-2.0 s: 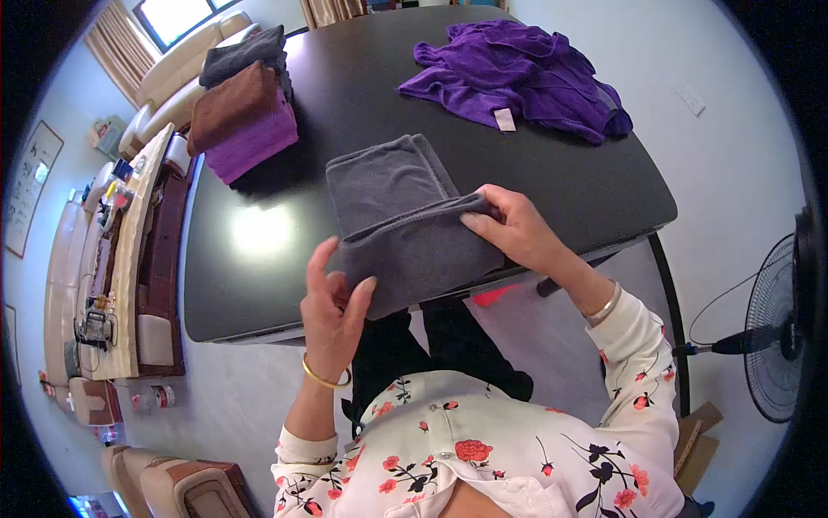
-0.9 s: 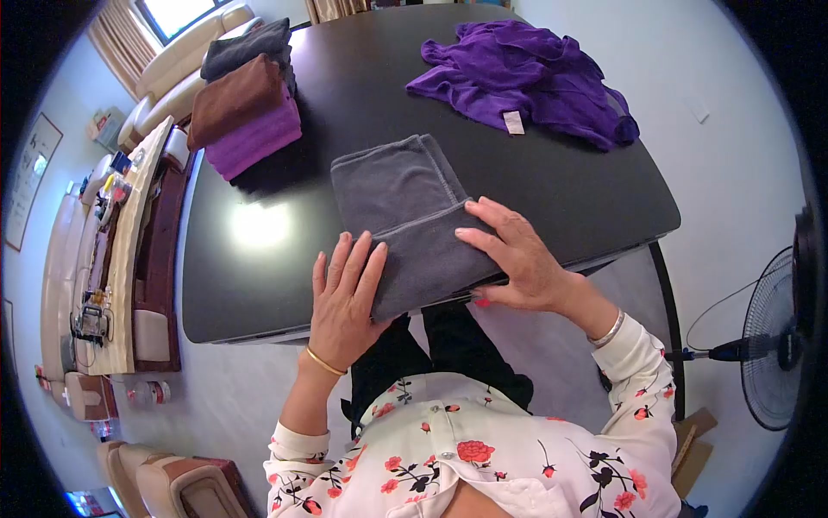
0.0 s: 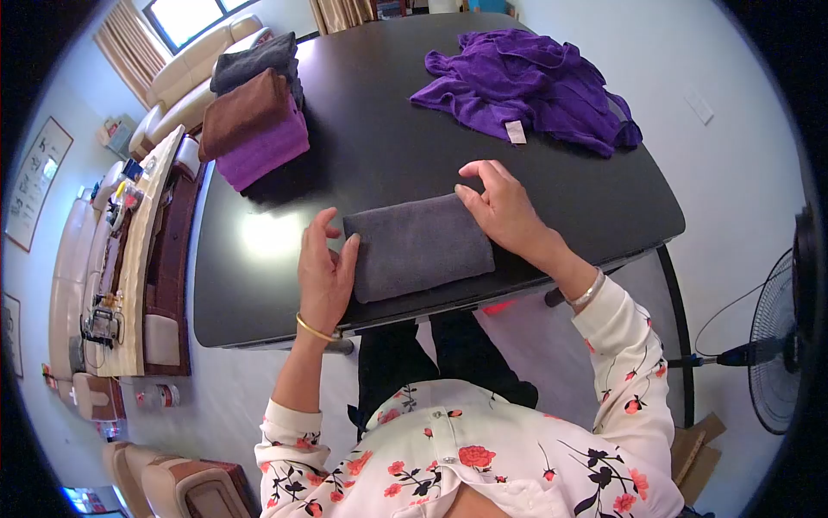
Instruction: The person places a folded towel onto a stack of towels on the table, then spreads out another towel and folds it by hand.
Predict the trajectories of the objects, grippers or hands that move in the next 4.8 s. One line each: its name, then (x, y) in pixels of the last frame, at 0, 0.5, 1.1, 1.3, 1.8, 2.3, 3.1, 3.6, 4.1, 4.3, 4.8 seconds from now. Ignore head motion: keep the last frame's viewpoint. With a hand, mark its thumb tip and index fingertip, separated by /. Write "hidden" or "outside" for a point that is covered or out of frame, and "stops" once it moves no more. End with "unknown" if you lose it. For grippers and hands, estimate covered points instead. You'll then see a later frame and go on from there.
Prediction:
dark gray towel: (419, 246) (412, 248) (407, 239) (402, 236) (382, 225) (262, 238) (197, 248) (242, 99) (246, 69) (246, 83) (257, 100)
left hand: (353, 239)/(332, 212) (430, 299)/(399, 214) (405, 288)/(383, 214) (383, 285)/(367, 212) (346, 250)/(365, 202) (228, 232)/(241, 222) (163, 246)/(179, 237) (222, 119)/(231, 87) (241, 82)/(233, 72) (248, 87)/(243, 75) (280, 73)/(264, 70)
right hand: (463, 188)/(468, 177) (426, 284)/(418, 212) (431, 242)/(426, 201) (434, 187)/(431, 165) (398, 140)/(400, 156) (403, 152)/(406, 163) (403, 160)/(406, 163) stops

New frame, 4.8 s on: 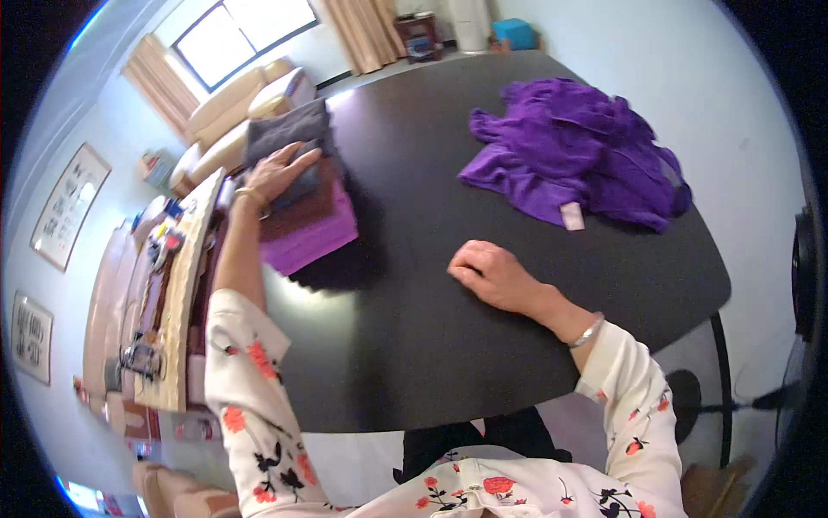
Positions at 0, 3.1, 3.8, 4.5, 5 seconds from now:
dark gray towel: (295, 179) (266, 186) stops
purple towel: (585, 137) (585, 137) (589, 159) (545, 255) (481, 368)
left hand: (316, 156)/(298, 146) outside (571, 138)/(581, 115) (423, 358)/(434, 342) (352, 418)/(354, 408)
right hand: (456, 270)/(459, 269) (457, 278)/(458, 278) (459, 287)/(456, 274) (455, 283)/(454, 276) (501, 471)/(495, 457)

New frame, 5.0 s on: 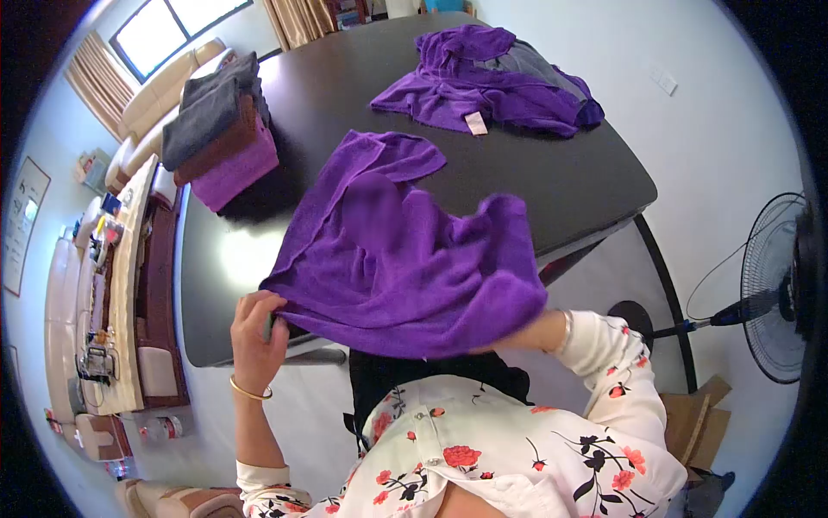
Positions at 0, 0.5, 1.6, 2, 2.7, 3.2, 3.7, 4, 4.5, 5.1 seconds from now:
purple towel: (401, 259) (368, 257) (388, 255) (384, 262) (371, 299) (350, 254) (355, 232) (360, 176) (383, 226) (400, 233)
left hand: (279, 318)/(279, 304) (281, 314)/(273, 308) (262, 304)/(269, 322) (256, 306)/(265, 320) (193, 283)/(191, 263) (182, 249)/(147, 175) (165, 208)/(149, 165) (159, 107)/(152, 94) (278, 334)/(281, 321) (294, 179)/(290, 175)
right hand: (440, 359)/(432, 348) (442, 244)/(447, 228) (464, 300)/(468, 299) (457, 304)/(459, 302) (527, 243)/(540, 237) (562, 154)/(539, 104) (581, 86)/(571, 72) outside (546, 232)/(542, 225) (455, 138)/(453, 132)

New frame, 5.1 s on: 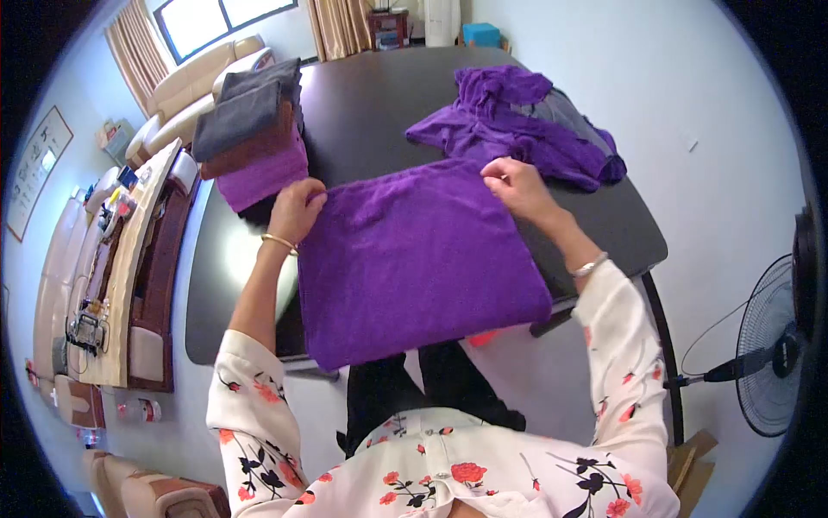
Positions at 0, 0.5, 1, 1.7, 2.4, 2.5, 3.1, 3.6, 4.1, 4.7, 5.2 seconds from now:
purple towel: (420, 265) (415, 262) (416, 260) (419, 264) (417, 259) (417, 260) (417, 259) (414, 256) (416, 257) (427, 198) (405, 137)
left hand: (324, 194)/(320, 190) (324, 212)/(317, 203) (335, 223)/(326, 218) (341, 242)/(334, 234) (323, 203)/(312, 208) (318, 203)/(307, 207) (320, 205)/(311, 210) (308, 190)/(302, 197) (301, 183)/(294, 187) (224, 136)/(212, 132) (171, 88)/(171, 66)
right hand: (487, 180)/(486, 174) (467, 169)/(468, 160) (464, 173)/(459, 163) (462, 173)/(459, 165) (460, 172)/(464, 168) (463, 171)/(467, 167) (462, 171)/(466, 168) (467, 150)/(473, 153) (486, 155)/(495, 157) (618, 52)/(618, 55) (611, 52)/(602, 45)

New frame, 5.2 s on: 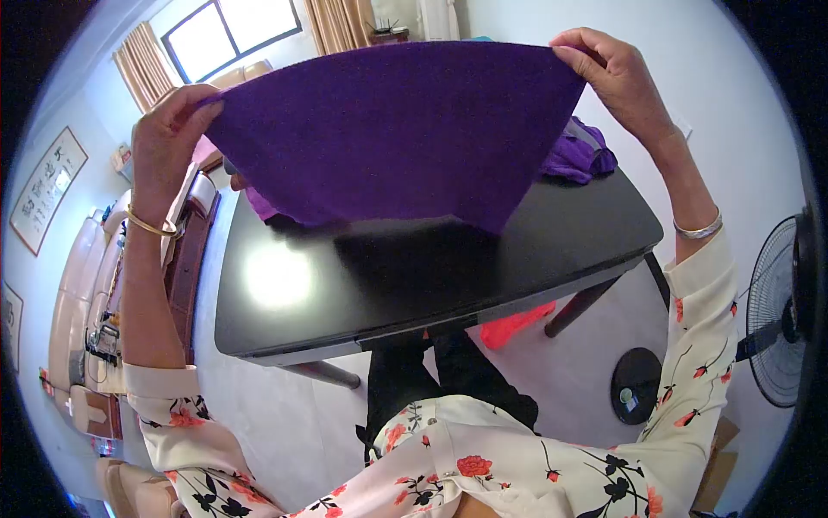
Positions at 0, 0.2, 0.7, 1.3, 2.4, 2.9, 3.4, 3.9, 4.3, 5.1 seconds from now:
purple towel: (401, 139) (393, 157) (393, 128) (417, 247) (424, 255) (428, 254) (423, 236) (419, 236) (411, 239) (411, 239)
stack of brown and purple folded towels: (256, 201) (256, 201) (256, 201) (256, 201) (256, 201) (256, 201) (256, 201) (256, 201) (256, 201) (289, 169)
left hand: (214, 104)/(213, 87) (204, 94)/(202, 89) (235, 76)/(237, 78) (317, 339)/(324, 322) (334, 268)/(330, 265) (316, 275)/(319, 274) (318, 208)/(321, 213) (318, 222)/(308, 211) (427, 246)/(412, 205) (288, 201)/(258, 147)
right hand: (560, 50)/(556, 45) (566, 62)/(558, 59) (513, 18)/(504, 18) (538, 274)/(534, 268) (541, 236)/(539, 238) (547, 243)/(546, 246) (505, 168)/(506, 178) (501, 181)/(505, 174) (451, 232)/(449, 198) (471, 234)/(471, 196)

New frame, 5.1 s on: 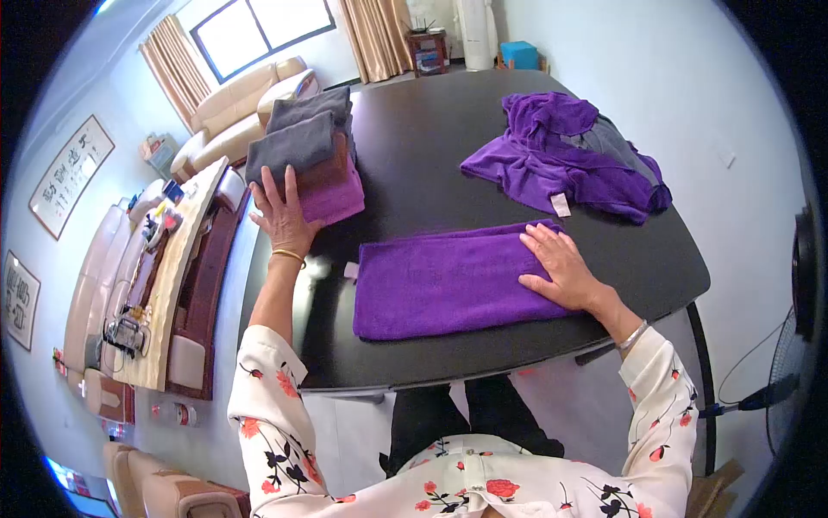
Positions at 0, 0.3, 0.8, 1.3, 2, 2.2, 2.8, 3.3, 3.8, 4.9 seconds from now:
purple towel: (459, 281) (459, 281) (459, 281) (459, 281) (459, 281) (459, 281) (459, 281) (452, 264) (434, 288) (431, 279)
stack of brown and purple folded towels: (323, 186) (326, 177) (328, 154) stops
stack of gray folded towels: (314, 106) (319, 100) (327, 88) (329, 82) (327, 82) (327, 82) hidden hidden hidden hidden
left hand: (322, 223)/(288, 164) (319, 209)/(291, 154) (315, 183)/(295, 131) (327, 176)/(304, 124) (359, 200)/(345, 162) (382, 244)/(367, 220) (344, 230)/(342, 231) (405, 301)/(416, 283) (403, 319)/(404, 299) (445, 371)/(446, 353)

